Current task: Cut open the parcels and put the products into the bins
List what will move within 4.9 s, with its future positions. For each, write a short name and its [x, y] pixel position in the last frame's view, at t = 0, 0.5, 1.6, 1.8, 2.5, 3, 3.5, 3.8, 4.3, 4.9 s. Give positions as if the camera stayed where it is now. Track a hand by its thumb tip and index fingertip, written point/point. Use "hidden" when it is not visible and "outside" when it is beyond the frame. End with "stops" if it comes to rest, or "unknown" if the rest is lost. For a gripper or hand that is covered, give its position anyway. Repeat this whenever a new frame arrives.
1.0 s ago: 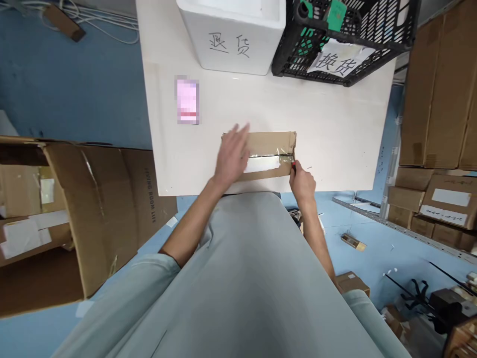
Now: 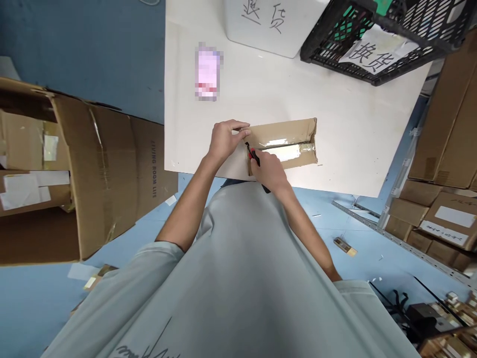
long taped cardboard parcel: [282, 147] [281, 147] [263, 136] [264, 135] [297, 140] [288, 129] [255, 128] [250, 128] [284, 142] [285, 143]
red and black utility knife: [254, 156] [253, 170] [335, 161] [335, 161] [335, 161] [335, 161] [335, 161] [335, 161] [335, 161] [316, 166]
left hand: [249, 133]/[251, 128] [248, 131]/[251, 127] [228, 126]/[218, 118] [222, 123]/[213, 115] [275, 146]/[274, 139] [266, 144]/[283, 133] [221, 137]/[227, 123] [215, 134]/[219, 115] [248, 146]/[254, 133] [254, 122]/[257, 111]
right hand: [255, 161]/[251, 164] [255, 183]/[250, 181] [305, 151]/[298, 153] [301, 148]/[293, 151] [321, 155]/[315, 153] [316, 149]/[310, 144] [291, 147]/[288, 148] [284, 146]/[278, 146] [314, 156]/[308, 155] [311, 167]/[316, 164]

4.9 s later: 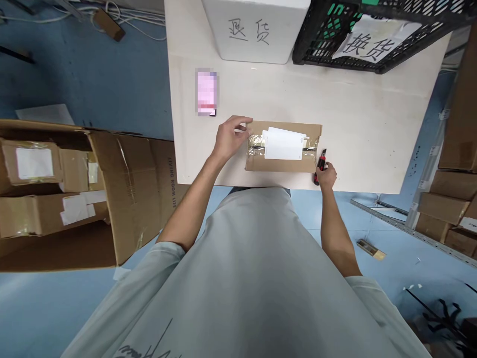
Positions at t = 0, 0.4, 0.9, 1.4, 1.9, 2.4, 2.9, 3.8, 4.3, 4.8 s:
long taped cardboard parcel: [283, 147] [293, 152] [293, 152] [293, 153] [294, 153] [295, 151] [292, 151] [297, 149] stops
red and black utility knife: [320, 166] [319, 166] [266, 168] [266, 173] [276, 175] [275, 159] [339, 147] [358, 151] [354, 155] [360, 145]
left hand: [250, 132]/[252, 120] [263, 141]/[261, 132] [265, 140]/[263, 132] [264, 139]/[263, 133] [264, 142]/[264, 132] [268, 148]/[264, 130] [262, 149]/[260, 132] [324, 152]/[321, 138] [319, 151]/[318, 138] [323, 151]/[321, 140]
right hand: [317, 168]/[323, 163] [315, 167]/[316, 154] [265, 171]/[267, 154] [260, 179]/[264, 162] [288, 179]/[280, 166] [290, 160]/[282, 157] [338, 155]/[334, 151] [347, 160]/[338, 148] [343, 166]/[330, 151] [351, 156]/[349, 144]

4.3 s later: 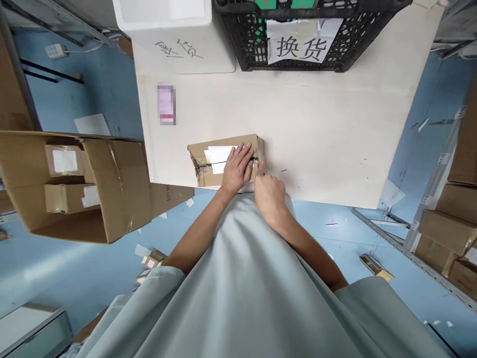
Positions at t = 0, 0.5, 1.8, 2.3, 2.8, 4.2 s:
long taped cardboard parcel: [226, 161] [227, 162] [211, 159] [217, 157] [204, 160] [220, 150]
red and black utility knife: [263, 171] [288, 158] [290, 167] stops
green and pink product box: hidden hidden [218, 158] [218, 158] [218, 158] [237, 156]
left hand: [251, 162]/[256, 149] [254, 163]/[258, 151] [189, 169]/[189, 157] [209, 174]/[214, 163] [192, 192]/[200, 187] [224, 154]/[232, 151]
right hand: [263, 181]/[259, 163] [288, 169]/[293, 155] [245, 141]/[249, 136] [244, 131]/[252, 129] [235, 167]/[236, 161] [241, 184]/[239, 168]

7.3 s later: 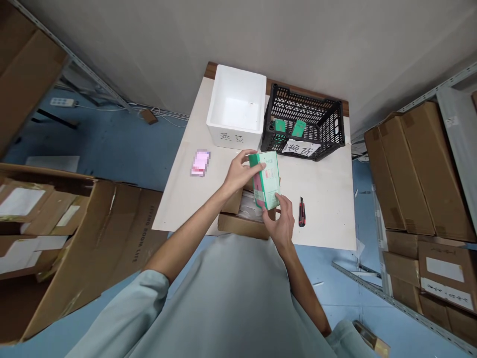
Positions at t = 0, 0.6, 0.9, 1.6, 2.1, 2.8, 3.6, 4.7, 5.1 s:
long taped cardboard parcel: [244, 212] [244, 212] [244, 212] [244, 212] [244, 212] [252, 206] [260, 225] [317, 344] outside
green and pink product box: [266, 180] [262, 191] [259, 187] [282, 153] [313, 136] stops
left hand: [265, 165]/[258, 154] [269, 162]/[268, 159] [276, 161]/[270, 155] [301, 162]/[291, 151] [252, 166]/[245, 158] [231, 203]/[230, 198] [236, 216]/[240, 208] [323, 308]/[322, 299] [343, 317]/[346, 315]
right hand: [263, 207]/[273, 193] [286, 205]/[272, 204] [287, 202]/[284, 193] [302, 163]/[301, 158] [291, 177]/[290, 172] [270, 221]/[273, 211] [276, 252]/[279, 241] unknown

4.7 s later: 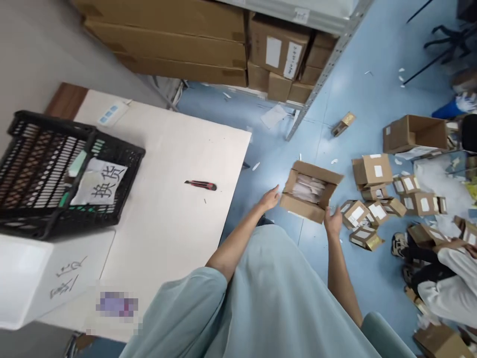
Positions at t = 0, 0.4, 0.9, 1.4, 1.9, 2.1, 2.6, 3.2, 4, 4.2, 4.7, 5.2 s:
long taped cardboard parcel: [304, 208] [340, 191] hidden hidden hidden hidden hidden hidden hidden hidden hidden hidden
cardboard parcel with overlapping white labels: outside outside outside outside outside outside outside outside outside outside [122, 344] [150, 275]
left hand: [283, 191]/[281, 185] [286, 179]/[289, 172] [207, 222]/[213, 218] [177, 352]/[185, 339] outside outside outside outside outside outside outside [178, 310]/[178, 289]

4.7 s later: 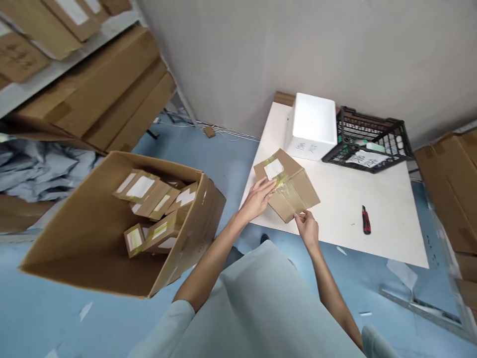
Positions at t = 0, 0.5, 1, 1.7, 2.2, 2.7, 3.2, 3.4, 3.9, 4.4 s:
cardboard parcel with overlapping white labels: [286, 185] [312, 191] stops
cardboard parcel with yellow tape and narrow label: [164, 234] [164, 234] [164, 234] [164, 234] [155, 231] [161, 238] [126, 226] [99, 204] [268, 171] [327, 190]
left hand: [271, 194]/[279, 183] [299, 218]/[315, 217] [235, 216]/[238, 209] [158, 245]/[154, 242] [176, 231]/[176, 229] [175, 247]/[171, 251] [110, 246]/[106, 250] [88, 227]/[65, 226] [250, 188]/[243, 170] [310, 205]/[311, 189]
right hand: [294, 212]/[298, 212] [319, 223]/[317, 219] [260, 212]/[259, 210] [163, 222]/[163, 224] [173, 214]/[175, 215] [178, 224]/[180, 225] [133, 210]/[134, 204] [141, 196]/[140, 188] [291, 186]/[288, 178] [347, 212]/[343, 208]

